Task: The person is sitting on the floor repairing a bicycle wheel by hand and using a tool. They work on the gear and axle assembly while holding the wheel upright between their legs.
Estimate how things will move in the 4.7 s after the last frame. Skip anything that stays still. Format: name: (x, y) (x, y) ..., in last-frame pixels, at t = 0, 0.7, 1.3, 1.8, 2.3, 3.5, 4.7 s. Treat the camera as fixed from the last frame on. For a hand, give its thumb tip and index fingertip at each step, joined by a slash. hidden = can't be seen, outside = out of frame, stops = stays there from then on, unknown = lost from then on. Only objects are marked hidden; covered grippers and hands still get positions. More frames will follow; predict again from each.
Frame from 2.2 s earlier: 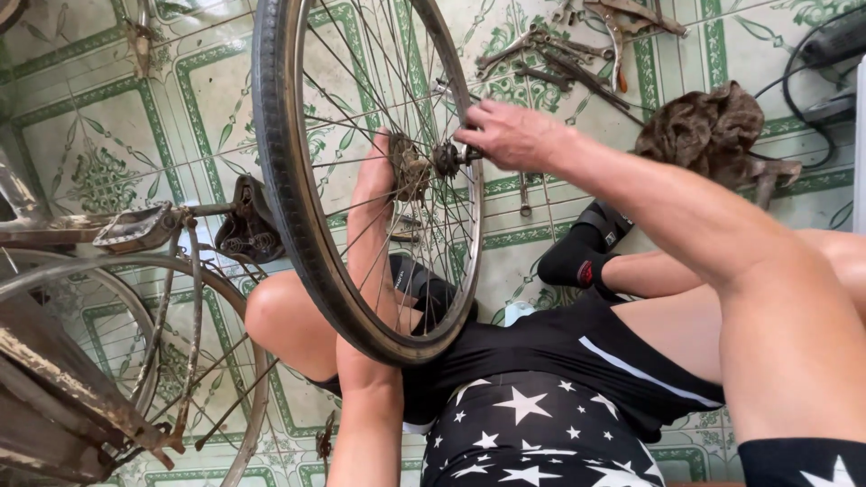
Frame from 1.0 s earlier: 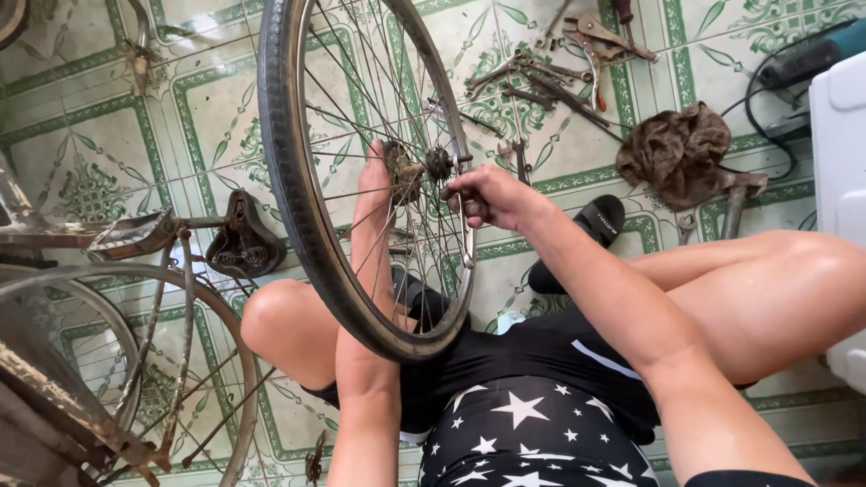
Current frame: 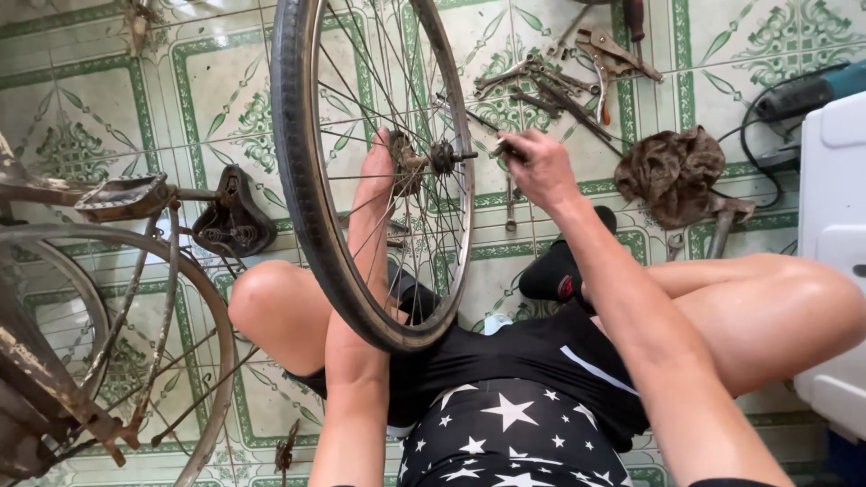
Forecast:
metal hand wrench: (509, 149) (476, 124) (470, 151) (468, 199) (468, 205) (481, 133) (469, 205)
right hand: (506, 155)/(499, 135) (476, 143)/(456, 129) (466, 157)/(456, 145) (457, 184)/(458, 186) (460, 171)/(458, 182) (484, 148)/(462, 128) (460, 177)/(462, 187)

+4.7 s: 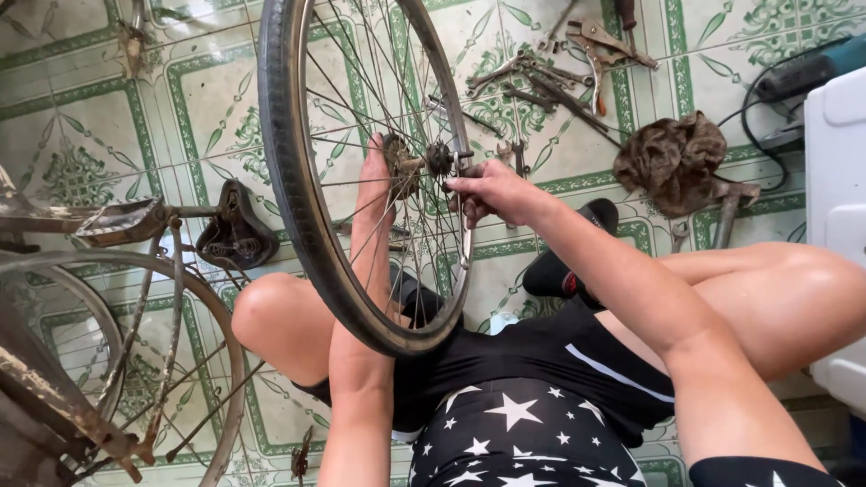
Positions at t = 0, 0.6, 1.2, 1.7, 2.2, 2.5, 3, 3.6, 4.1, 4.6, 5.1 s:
metal hand wrench: (463, 210) (484, 146) (468, 118) (465, 150) (474, 167) (469, 200) (487, 163) (477, 105) (464, 112) (475, 166) (475, 161)
right hand: (452, 182)/(455, 192) (483, 152)/(475, 138) (473, 139)/(449, 132) (468, 158)/(455, 141) (467, 179)/(467, 177) (455, 187)/(456, 191) (482, 171)/(477, 162) (487, 127)/(453, 121) (477, 129)/(447, 130) (479, 183)/(472, 177) (462, 173)/(462, 160)

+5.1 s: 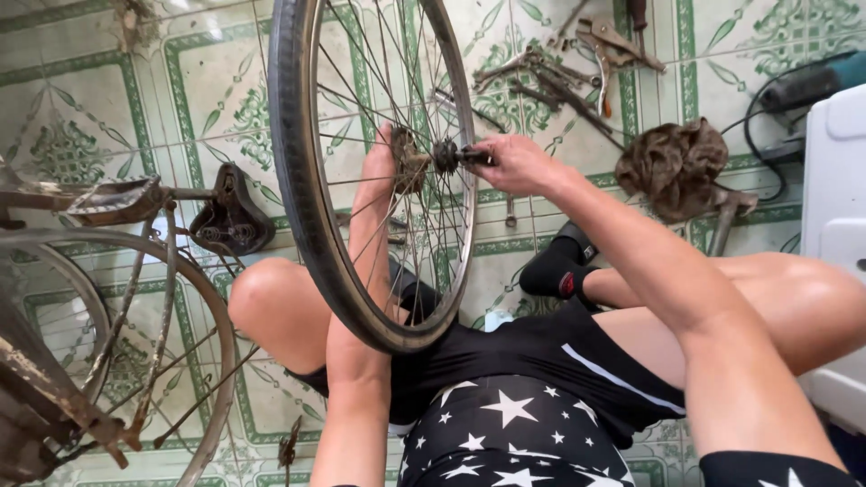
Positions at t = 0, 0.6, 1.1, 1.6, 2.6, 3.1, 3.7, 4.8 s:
metal hand wrench: (478, 157) (499, 169) (498, 140) (484, 108) (472, 158) (481, 215) (489, 178) (463, 206)
right hand: (464, 169)/(464, 155) (483, 172)/(484, 172) (501, 150)/(488, 129) (495, 136)/(462, 122) (476, 168)/(463, 158) (472, 214)/(468, 199) (484, 185)/(479, 166) (454, 180)/(455, 187)

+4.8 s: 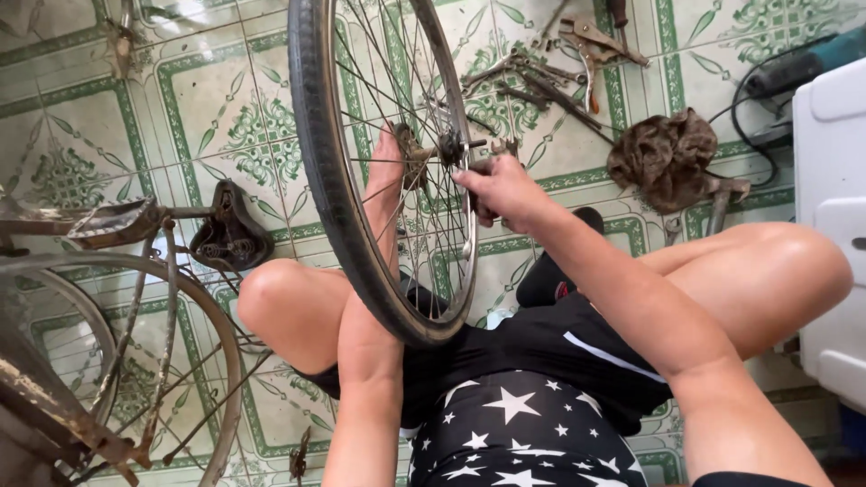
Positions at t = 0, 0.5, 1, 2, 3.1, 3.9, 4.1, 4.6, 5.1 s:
bicycle wheel: (394, 152) (387, 156) (379, 155) (386, 157) (383, 158) (387, 152) (391, 156) (384, 163) (370, 144)
metal hand wrench: (470, 200) (507, 182) (474, 153) (473, 201) (497, 117) (479, 97) (474, 91) (480, 164) (482, 175)
left hand: (385, 133)/(410, 148) (380, 132)/(405, 146) (376, 132)/(398, 148) (379, 132)/(402, 147) (378, 130)/(402, 144) (378, 132)/(401, 146) (378, 131)/(401, 145) (378, 129)/(402, 141) (372, 130)/(393, 134)
right hand: (459, 174)/(460, 181) (499, 179)/(494, 180) (481, 164)/(472, 147) (462, 188)/(470, 203) (493, 136)/(470, 122) (488, 116)/(496, 118) (478, 110)/(484, 112) (473, 185)/(476, 185) (473, 184)/(467, 181)

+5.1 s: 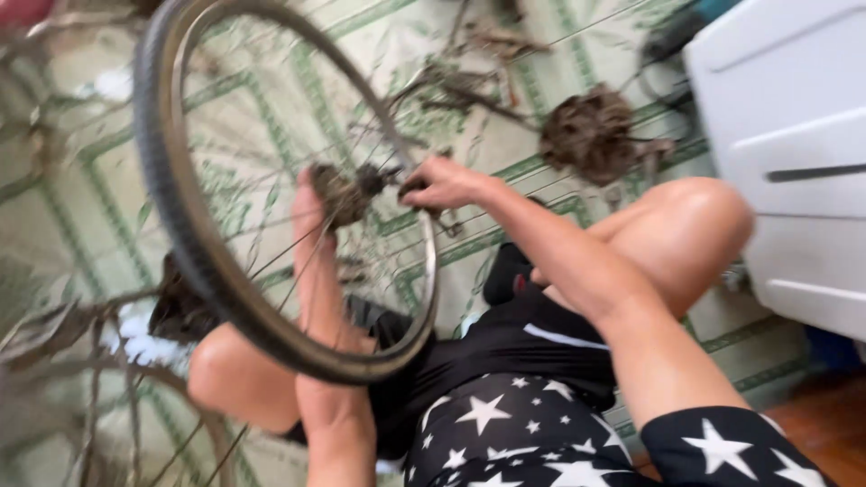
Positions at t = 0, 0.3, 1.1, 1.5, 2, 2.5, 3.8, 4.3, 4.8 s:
bicycle wheel: (304, 185) (265, 186) (297, 194) (325, 204) (328, 192) (324, 190) (326, 191) (335, 191) (338, 186)
metal hand wrench: (417, 189) (436, 103) (434, 32) (430, 186) (420, 188) (414, 219) (424, 172) (414, 167) (412, 214)
left hand: (303, 172)/(325, 170) (286, 170)/(302, 169) (289, 174)/(314, 175) (309, 175)/(337, 180) (316, 172)/(343, 180) (316, 173)/(345, 181) (318, 167)/(346, 176) stops
right hand: (409, 201)/(405, 198) (442, 125)/(451, 114) (440, 85)/(437, 72) (428, 199)/(424, 183) (414, 201)/(407, 190) (399, 208)/(403, 212) (423, 181)/(416, 170) (420, 173)/(410, 167) (402, 212)/(407, 213)

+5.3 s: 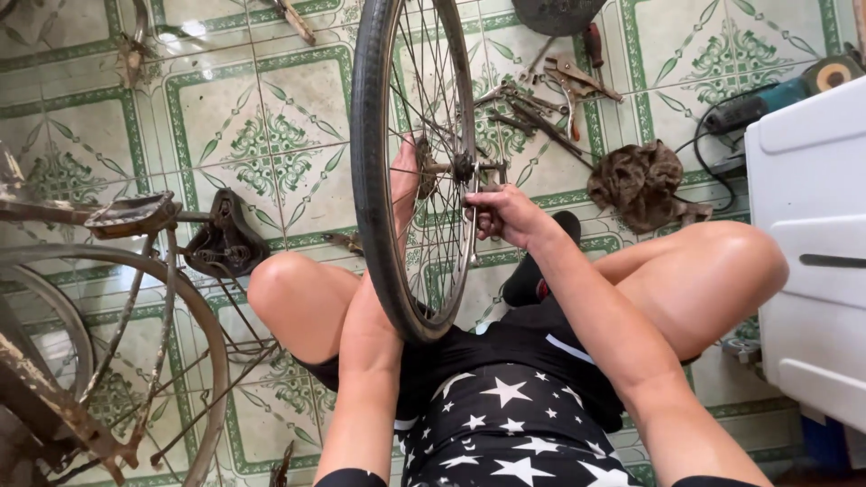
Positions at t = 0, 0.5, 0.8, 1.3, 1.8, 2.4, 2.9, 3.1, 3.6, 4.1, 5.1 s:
metal hand wrench: (475, 216) (505, 190) (497, 161) (491, 148) (488, 172) (487, 198) (498, 167) (509, 147) (493, 123) (485, 171) (487, 211)
left hand: (403, 139)/(419, 153) (402, 138)/(418, 149) (399, 147)/(417, 161) (404, 151)/(422, 164) (410, 144)/(432, 165) (409, 144)/(431, 163) (404, 146)/(427, 163) stops
right hand: (469, 197)/(470, 205) (500, 198)/(497, 186) (503, 170)/(490, 154) (488, 170)/(474, 153) (493, 180)/(489, 171) (483, 201)/(481, 203) (504, 173)/(492, 156) (503, 162)/(488, 147) (496, 146)/(476, 138) (498, 166)/(475, 164) (484, 211)/(485, 209)

